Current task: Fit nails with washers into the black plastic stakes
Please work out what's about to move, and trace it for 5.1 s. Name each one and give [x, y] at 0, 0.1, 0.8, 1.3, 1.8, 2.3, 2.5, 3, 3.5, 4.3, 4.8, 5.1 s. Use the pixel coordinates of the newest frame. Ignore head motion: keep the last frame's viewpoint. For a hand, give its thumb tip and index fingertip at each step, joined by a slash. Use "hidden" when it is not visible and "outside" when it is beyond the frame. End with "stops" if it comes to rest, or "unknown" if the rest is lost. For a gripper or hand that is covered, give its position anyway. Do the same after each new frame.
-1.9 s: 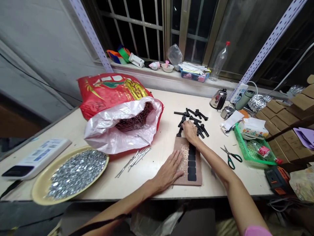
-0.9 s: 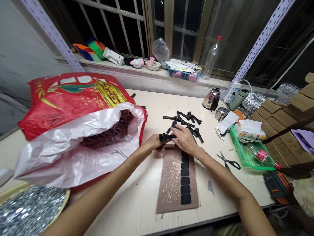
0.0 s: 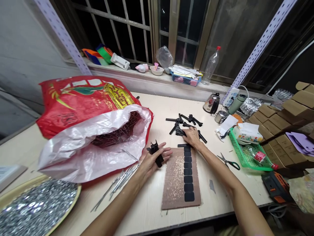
bunch of black plastic stakes: [156, 153] [157, 152] [158, 150] [122, 152] outside [98, 190] [110, 187] [108, 186] [101, 189] [120, 186] [112, 182] [123, 182]
long silver nail: hidden hidden hidden hidden [102, 197] [113, 179] [96, 202] [114, 180] hidden hidden hidden hidden
long silver nail: hidden hidden hidden hidden hidden hidden hidden hidden hidden hidden [149, 167] [119, 180]
left hand: [166, 148]/[165, 144] [165, 147]/[164, 142] [168, 152]/[165, 145] [124, 160]/[124, 154] outside [98, 210]/[97, 197] [115, 202]/[114, 191] [116, 200]/[115, 191] [108, 205]/[109, 198] [124, 203]/[122, 195] [120, 197]/[118, 193] [128, 201]/[126, 192]
right hand: [184, 136]/[182, 131] [178, 139]/[178, 132] [172, 129]/[173, 132] [127, 165]/[120, 157] [112, 186]/[112, 190] [120, 173]/[123, 160] [106, 194]/[111, 183] [121, 181]/[119, 180] [141, 183]/[138, 188] [132, 172]/[131, 173] [152, 170]/[151, 171] [119, 180]/[126, 179]

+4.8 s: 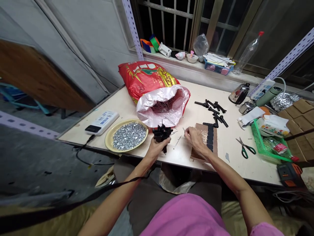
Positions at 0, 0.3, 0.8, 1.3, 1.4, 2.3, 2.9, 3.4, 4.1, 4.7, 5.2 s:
bunch of black plastic stakes: [162, 134] [168, 135] [165, 133] [159, 131] [159, 131] [161, 129] [158, 124] [173, 128] [172, 125] [174, 119] [174, 123]
long silver nail: [184, 130] [174, 128] [166, 123] hidden hidden hidden hidden hidden hidden hidden hidden
long silver nail: hidden hidden hidden [175, 133] [184, 125] hidden hidden hidden hidden hidden hidden
long silver nail: hidden hidden hidden hidden hidden hidden hidden [175, 124] [175, 117] hidden hidden
left hand: [172, 138]/[169, 138] [176, 142]/[173, 138] [175, 140]/[171, 137] [170, 134]/[167, 133] [169, 134]/[167, 132] [171, 132]/[167, 129] [168, 128]/[165, 128] [178, 135]/[176, 129] [180, 126]/[179, 125] [176, 118]/[177, 117] [177, 122]/[176, 120]
right hand: [186, 132]/[185, 134] [175, 127]/[176, 129] [172, 123]/[169, 121] [180, 134]/[177, 134] [182, 128]/[178, 124] [175, 119]/[173, 118] [187, 130]/[179, 123] [178, 117]/[177, 111] [177, 123]/[175, 130] [174, 122]/[174, 116] [176, 126]/[176, 120]

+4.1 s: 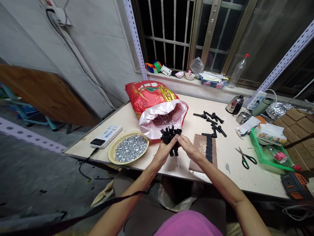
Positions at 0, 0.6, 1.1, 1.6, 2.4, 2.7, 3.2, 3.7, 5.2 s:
bunch of black plastic stakes: [170, 136] [172, 131] [172, 135] [176, 142] [184, 140] stops
black plastic stake: hidden hidden hidden hidden hidden [173, 147] [172, 147] [166, 143] [193, 151]
small silver washers: hidden hidden hidden hidden hidden hidden [125, 146] [138, 143] [166, 144]
left hand: [178, 137]/[177, 136] [174, 130]/[175, 128] [175, 133]/[174, 132] [182, 139]/[180, 140] [177, 146]/[178, 151] [157, 146]/[157, 152] [130, 148]/[129, 150] [140, 139]/[138, 141] [167, 143]/[164, 142]
right hand: [175, 134]/[173, 141] [172, 133]/[173, 128] [174, 137]/[174, 132] [177, 142]/[176, 147] [185, 142]/[185, 143] [177, 151]/[171, 151] [173, 150]/[171, 151] [155, 144]/[149, 143] [169, 144]/[171, 146]

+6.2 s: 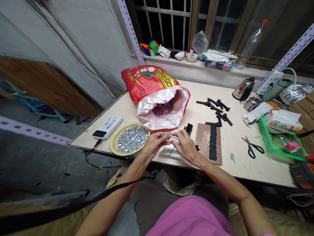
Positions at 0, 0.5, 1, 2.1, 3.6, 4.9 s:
small silver washers: [170, 136] [174, 135] [177, 137] [185, 134] [196, 140] [214, 139]
left hand: [171, 135]/[169, 135] [175, 134]/[173, 135] [178, 135]/[175, 136] [188, 136]/[186, 135] [200, 142]/[197, 145] [217, 139]/[214, 136]
right hand: [173, 139]/[172, 138] [177, 138]/[176, 139] [179, 139]/[177, 139] [187, 136]/[186, 137] [197, 139]/[196, 141] [215, 144]/[214, 147]

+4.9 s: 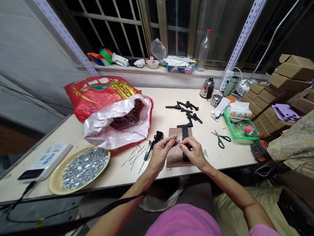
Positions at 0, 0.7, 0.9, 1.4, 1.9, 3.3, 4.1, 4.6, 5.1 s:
green-handled scissors: [221, 138] [221, 139] [219, 139] [209, 147] [206, 148] [215, 141] stops
black plastic stake: hidden [177, 170] [180, 164] [185, 157] [184, 161] [164, 170] [168, 166] [169, 165] [167, 167]
small silver washers: [178, 140] [187, 142] [190, 143] [192, 142] [193, 143] [179, 147] [180, 144] stops
left hand: [177, 139]/[178, 138] [190, 144]/[191, 144] [192, 144]/[192, 143] [192, 144]/[193, 143] [195, 144]/[194, 147] [183, 146]/[178, 149] [182, 146]/[182, 146] stops
right hand: [179, 145]/[179, 148] [225, 143]/[222, 144] [219, 143]/[219, 143] [207, 154]/[203, 145] [203, 153]/[200, 144] [216, 145]/[214, 141] [183, 142]/[182, 142] [183, 140]/[183, 141] [184, 143]/[179, 143]

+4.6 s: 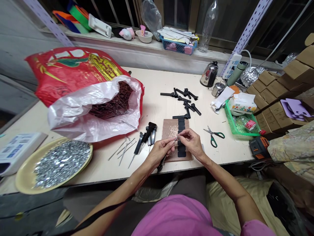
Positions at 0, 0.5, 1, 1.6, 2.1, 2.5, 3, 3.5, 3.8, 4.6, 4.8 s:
left hand: [178, 142]/[179, 139] [178, 143]/[179, 139] [179, 144]/[181, 144] [180, 145]/[182, 145] [180, 143]/[181, 145] [178, 143]/[180, 142] [180, 141]/[181, 141] [180, 140]/[181, 139] [179, 138]/[180, 137] [180, 140]/[182, 138] [181, 140]/[182, 138]
right hand: [179, 135]/[179, 136] [179, 138]/[174, 138] [180, 140]/[177, 141] [182, 141]/[179, 143] [182, 139]/[180, 141] [181, 138]/[178, 139] [183, 135]/[178, 138] [183, 134]/[178, 136] [181, 134]/[177, 135] [182, 134]/[179, 136] [182, 136]/[179, 137]

